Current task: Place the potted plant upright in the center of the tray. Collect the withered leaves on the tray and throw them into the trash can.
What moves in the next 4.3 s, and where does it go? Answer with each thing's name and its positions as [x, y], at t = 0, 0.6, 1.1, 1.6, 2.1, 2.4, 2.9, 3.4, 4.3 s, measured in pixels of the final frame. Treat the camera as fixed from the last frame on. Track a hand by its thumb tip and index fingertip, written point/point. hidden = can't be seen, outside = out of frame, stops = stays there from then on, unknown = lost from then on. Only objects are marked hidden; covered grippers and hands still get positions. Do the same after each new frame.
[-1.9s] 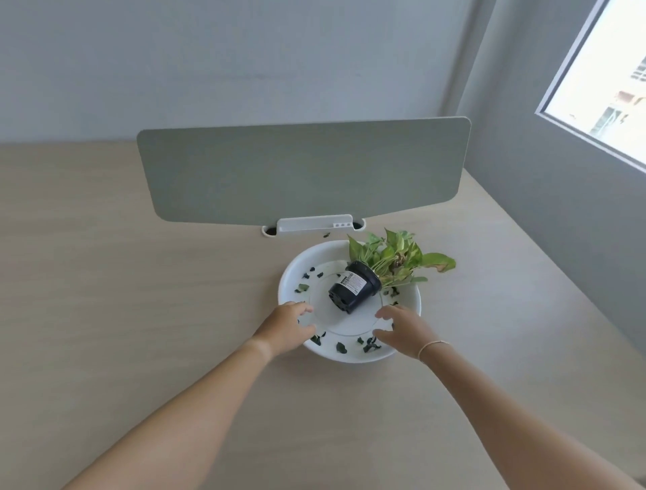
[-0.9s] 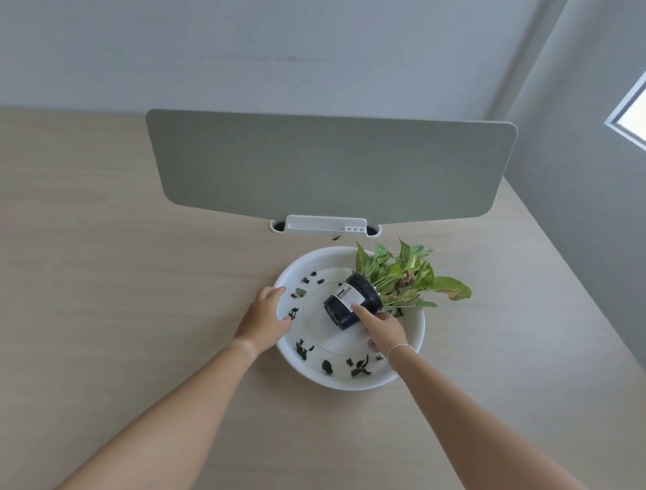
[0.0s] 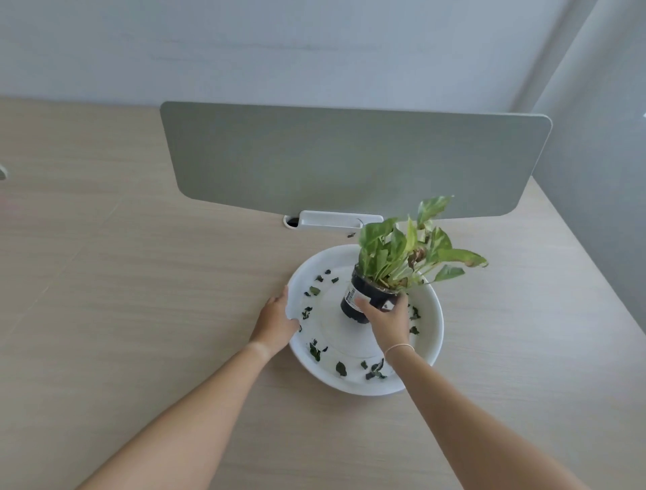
potted plant in black pot: [392, 268] [381, 278] stops
bunch of withered leaf scraps: [323, 357] [323, 357] [323, 357] [337, 367] [344, 365] [342, 363] [334, 348] [328, 334] hidden
bunch of withered leaf scraps: [374, 370] [374, 370] [374, 370] [374, 370] [369, 366] [367, 364] [374, 370] [384, 339] [398, 344]
left hand: [294, 318]/[296, 287] [294, 317]/[289, 284] [312, 319]/[316, 308] [331, 354]/[323, 350] [340, 364]/[343, 356] [333, 356]/[342, 361] [339, 340]/[345, 342] [326, 330]/[338, 332] [330, 350]/[329, 355]
right hand: [356, 297]/[381, 287] [354, 319]/[365, 321] [395, 334]/[395, 324] [376, 352]/[390, 339] [363, 371]/[370, 348] [369, 367]/[362, 362] [369, 360]/[368, 359] [380, 335]/[374, 328] [385, 322]/[393, 335]

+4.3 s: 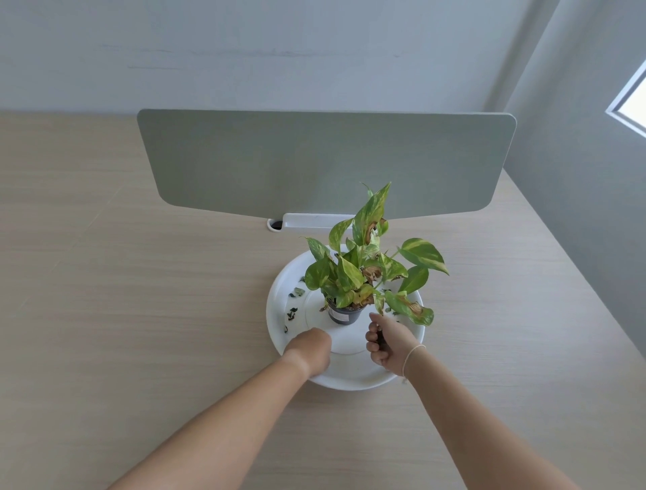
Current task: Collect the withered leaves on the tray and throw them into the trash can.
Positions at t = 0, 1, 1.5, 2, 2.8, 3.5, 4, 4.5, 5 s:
bunch of withered leaf scraps: hidden hidden hidden hidden hidden hidden [314, 336] [364, 369] [489, 438]
bunch of withered leaf scraps: [382, 339] [389, 337] hidden hidden [378, 340] [379, 340] [390, 343] [442, 395] outside
left hand: [316, 349]/[315, 354] [314, 330]/[320, 343] [315, 358]/[310, 355] [326, 342]/[316, 342] [301, 317]/[306, 320] [310, 328]/[312, 328] [317, 327]/[317, 329] [375, 357]/[365, 361] [511, 428]/[528, 446]
right hand: [369, 319]/[376, 331] [369, 329]/[373, 333] [389, 328]/[389, 326] [388, 325]/[390, 320] [373, 335]/[375, 332] [365, 324]/[378, 335] [375, 318]/[369, 330] [435, 366]/[430, 377] outside

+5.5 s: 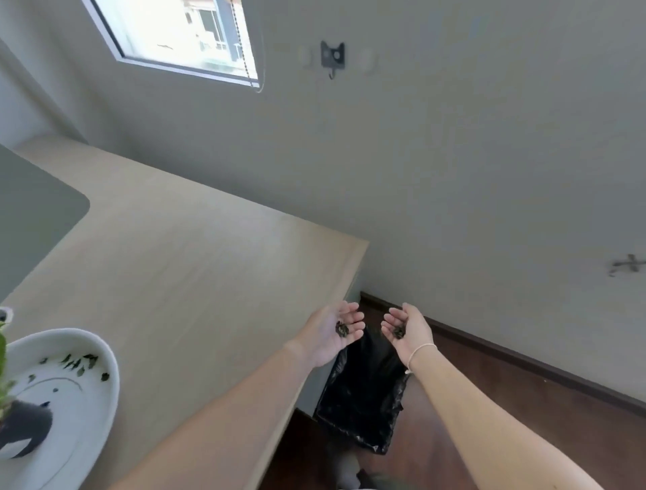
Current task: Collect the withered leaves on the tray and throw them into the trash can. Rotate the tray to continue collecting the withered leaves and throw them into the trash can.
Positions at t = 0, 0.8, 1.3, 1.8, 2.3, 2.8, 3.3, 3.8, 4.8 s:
potted plant in black pot: [12, 416] [12, 416] [12, 416] [12, 416] [12, 416] [12, 416] outside outside outside
round white tray: [45, 409] [45, 409] [45, 409] [45, 409] [40, 431] [40, 435] [27, 426] [22, 434] [12, 441]
bunch of dark leaf scraps: [81, 363] [81, 363] [81, 363] [81, 363] [81, 363] [81, 363] [93, 381] [96, 415] [56, 477]
left hand: [348, 307]/[362, 311] [343, 268]/[349, 274] [158, 293]/[180, 291] outside outside outside outside outside outside
right hand: [400, 307]/[388, 313] [401, 262]/[384, 269] [243, 229]/[229, 241] [86, 357]/[100, 360] [103, 373]/[102, 346] [121, 390]/[114, 381] [94, 447]/[86, 435] [109, 400]/[108, 396] [103, 410]/[113, 397]

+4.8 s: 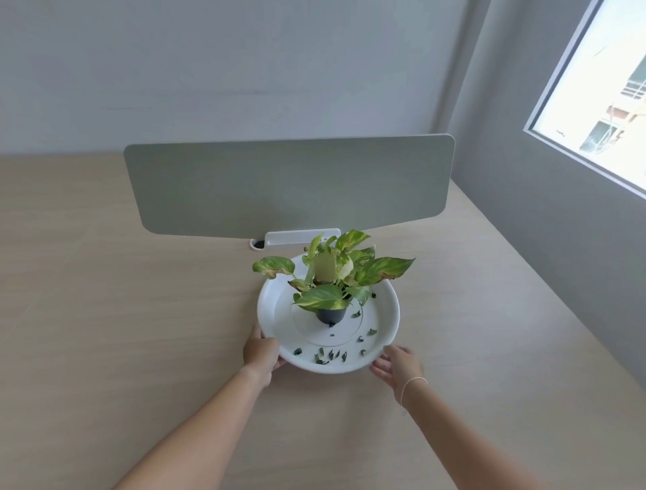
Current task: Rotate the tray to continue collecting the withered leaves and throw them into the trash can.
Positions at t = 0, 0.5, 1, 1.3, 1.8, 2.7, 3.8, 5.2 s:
bunch of dark leaf scraps: [328, 356] [314, 352] [305, 349] [305, 349] [305, 349] [316, 349] [301, 338] hidden
bunch of green leaf scraps: [365, 336] [354, 342] [347, 344] [347, 344] [347, 344] [341, 344] [348, 328] hidden
left hand: [276, 345]/[275, 318] [268, 338]/[266, 307] [266, 326]/[263, 300] [271, 327]/[277, 324] [275, 326]/[278, 332] [322, 354]/[305, 341] [312, 328]/[313, 324] [307, 336]/[311, 339]
right hand: [382, 351]/[384, 347] [370, 358]/[372, 349] [381, 346]/[392, 337] [375, 331]/[370, 326] [362, 334]/[357, 330] [339, 353]/[339, 340] [340, 333]/[338, 328] [352, 321]/[353, 326]

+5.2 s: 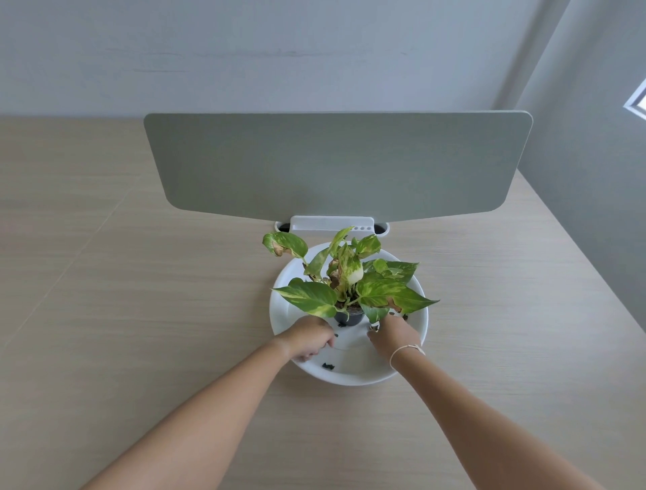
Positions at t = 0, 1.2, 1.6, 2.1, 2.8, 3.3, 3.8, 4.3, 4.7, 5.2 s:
left hand: [325, 338]/[328, 344] [324, 357]/[317, 355] [323, 353]/[317, 353] [327, 318]/[323, 325] [314, 321]/[312, 320] [339, 335]/[334, 327] [336, 328]/[336, 336] [334, 318]/[331, 324] [317, 332]/[326, 331] [337, 340]/[328, 331]
right hand: [376, 326]/[377, 330] [374, 324]/[385, 334] [358, 363]/[376, 359] [362, 342]/[373, 353] [374, 339]/[369, 339] [367, 335]/[366, 340] [380, 339]/[376, 341] stops

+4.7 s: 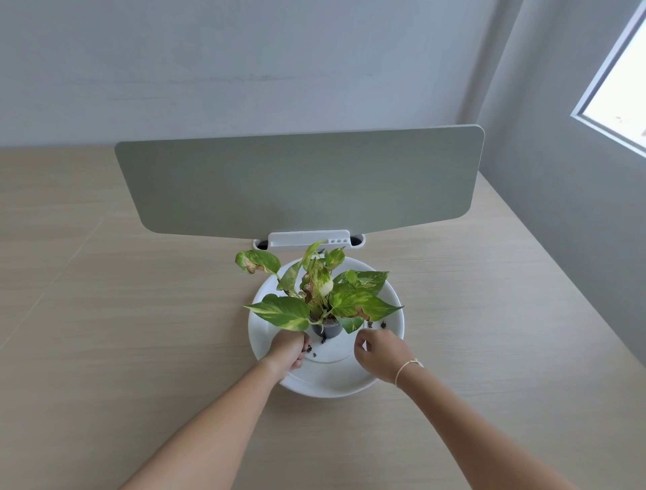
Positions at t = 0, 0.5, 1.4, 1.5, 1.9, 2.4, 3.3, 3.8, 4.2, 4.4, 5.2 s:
left hand: [297, 347]/[305, 345] [318, 353]/[308, 345] [303, 329]/[303, 335] [300, 334]/[302, 338] [305, 334]/[301, 342] [320, 336]/[316, 346] [319, 337]/[320, 348] [299, 340]/[299, 340] [293, 337]/[301, 340] [302, 337]/[301, 344] [307, 336]/[303, 342]

